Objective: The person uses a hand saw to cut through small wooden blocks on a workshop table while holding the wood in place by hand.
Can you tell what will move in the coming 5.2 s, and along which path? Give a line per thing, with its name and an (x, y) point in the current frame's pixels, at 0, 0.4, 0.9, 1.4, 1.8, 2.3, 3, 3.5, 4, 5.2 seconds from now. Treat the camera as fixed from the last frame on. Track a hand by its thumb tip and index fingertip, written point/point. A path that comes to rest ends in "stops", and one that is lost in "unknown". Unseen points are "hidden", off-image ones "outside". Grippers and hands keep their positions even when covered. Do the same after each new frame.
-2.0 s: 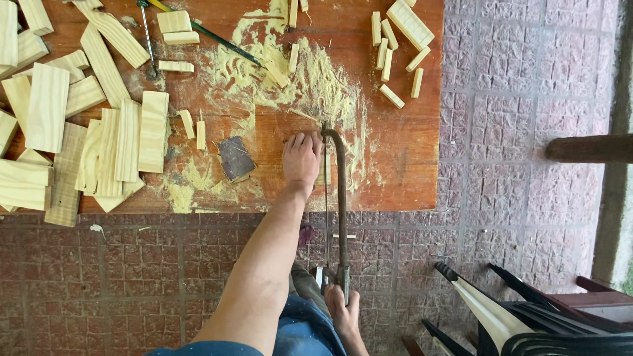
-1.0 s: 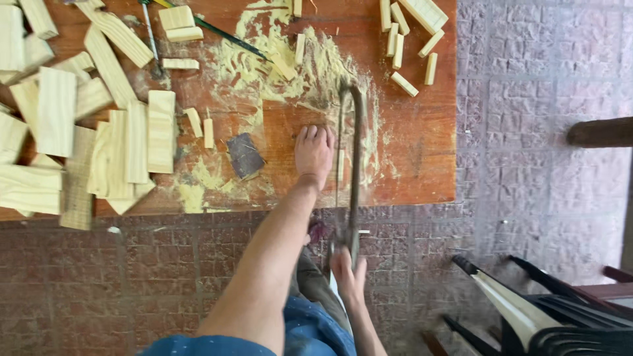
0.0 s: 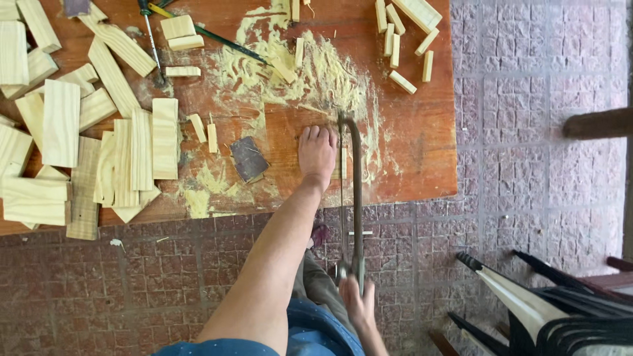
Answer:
metal hacksaw: (357, 208) (355, 211) (355, 197) (355, 170) (351, 186) (353, 164) (353, 211) (353, 191) (355, 162) (357, 200)
right hand: (348, 269)/(352, 288) (349, 274)/(354, 289) (349, 262)/(346, 278) (348, 240)/(341, 269) (343, 252)/(345, 276) (343, 236)/(344, 261) (344, 276)/(348, 291) (345, 253)/(352, 280) (348, 236)/(349, 259) (352, 269)/(355, 281)

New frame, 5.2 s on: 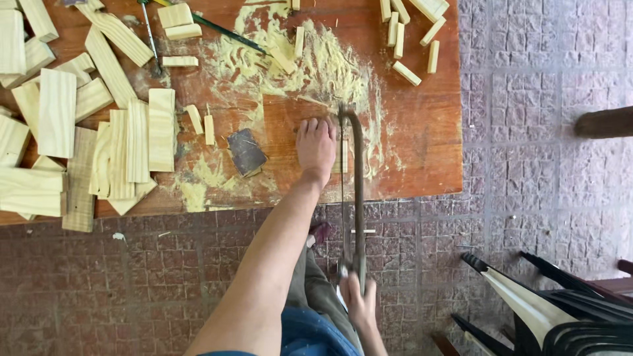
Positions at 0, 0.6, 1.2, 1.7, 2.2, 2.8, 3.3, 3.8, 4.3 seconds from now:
metal hacksaw: (359, 203) (359, 154) (358, 201) (358, 195) (365, 224) (356, 209) (357, 207) (363, 212) (401, 190)
right hand: (353, 273)/(356, 286) (355, 227)/(349, 256) (351, 266)/(352, 292) (347, 260)/(350, 286) (364, 293)/(366, 302) (347, 275)/(340, 299) (350, 273)/(353, 296) (357, 287)/(366, 316) (373, 294)/(375, 313)

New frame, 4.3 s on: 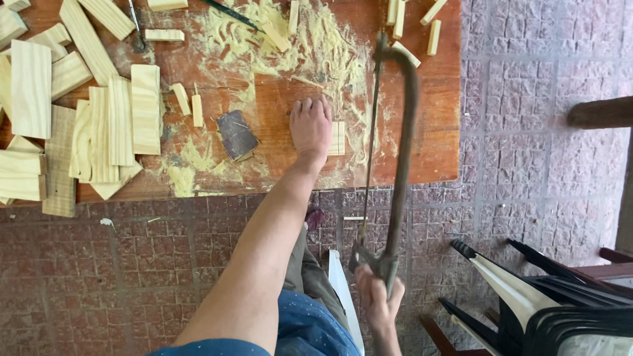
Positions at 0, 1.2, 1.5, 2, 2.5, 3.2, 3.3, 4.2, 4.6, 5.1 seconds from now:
metal hacksaw: (401, 173) (358, 132) (360, 175) (355, 170) (362, 130) (351, 193) (352, 162) (354, 140) (350, 172) (357, 173)
right hand: (369, 277)/(369, 295) (350, 203)/(345, 237) (349, 239)/(353, 267) (342, 239)/(340, 263) (347, 206)/(340, 230) (339, 255)/(333, 280) (342, 230)/(334, 254) (340, 221)/(339, 240) (339, 245)/(342, 265) (350, 239)/(354, 262)

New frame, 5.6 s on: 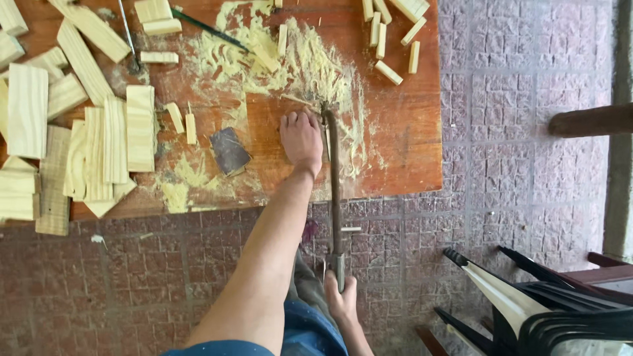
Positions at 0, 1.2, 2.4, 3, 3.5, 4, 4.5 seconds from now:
metal hacksaw: (335, 201) (351, 205) (355, 227) (348, 193) (343, 158) (337, 194) (338, 178)
right hand: (329, 271)/(334, 293) (343, 276)/(346, 307) (345, 304)/(354, 335) (337, 263)/(339, 292) (329, 229)/(327, 258) (319, 268)/(322, 290) (320, 253)/(324, 268)

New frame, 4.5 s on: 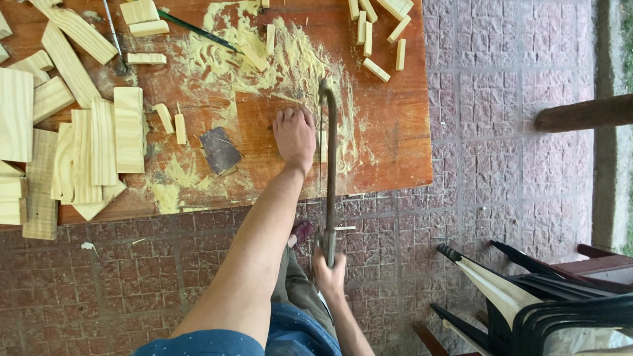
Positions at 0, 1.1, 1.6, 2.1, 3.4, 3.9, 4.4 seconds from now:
metal hacksaw: (330, 175) (328, 146) (335, 193) (338, 199) (335, 150) (343, 149) (337, 149)
right hand: (315, 250)/(319, 265) (317, 221)/(323, 239) (322, 262)/(325, 279) (325, 269)/(328, 287) (343, 212)/(320, 243) (347, 210)/(330, 239) (326, 216)/(323, 232)

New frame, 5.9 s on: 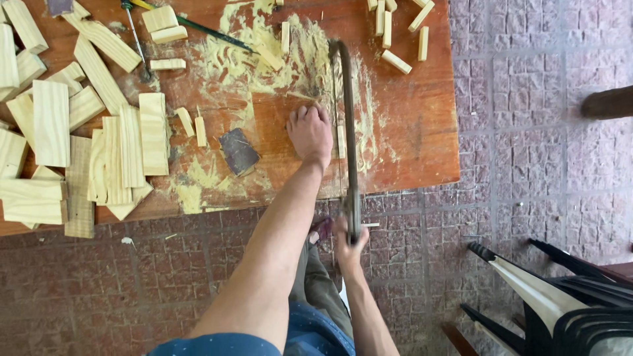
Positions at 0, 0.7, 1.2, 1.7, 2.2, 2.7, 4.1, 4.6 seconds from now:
metal hacksaw: (350, 143) (353, 187) (395, 171) (442, 180) (440, 175) (432, 176) (379, 198) (376, 182)
small pale wooden block with cut lines: (338, 141) (338, 147) (335, 147) (324, 146) (331, 148) (331, 142) (323, 142) (321, 136)
left hand: (319, 109)/(320, 121) (321, 108)/(323, 125) (321, 107)/(323, 120) (327, 169)/(322, 128) (326, 164)/(330, 141) (322, 153)/(325, 139) (318, 146)/(320, 130) (323, 145)/(319, 133)
right hand: (335, 226)/(337, 235) (338, 257)/(336, 264) (381, 257)/(376, 267) (413, 262)/(413, 288) (417, 259)/(415, 287) (418, 259)/(425, 290) (381, 293)/(392, 321) (372, 269)/(379, 297)

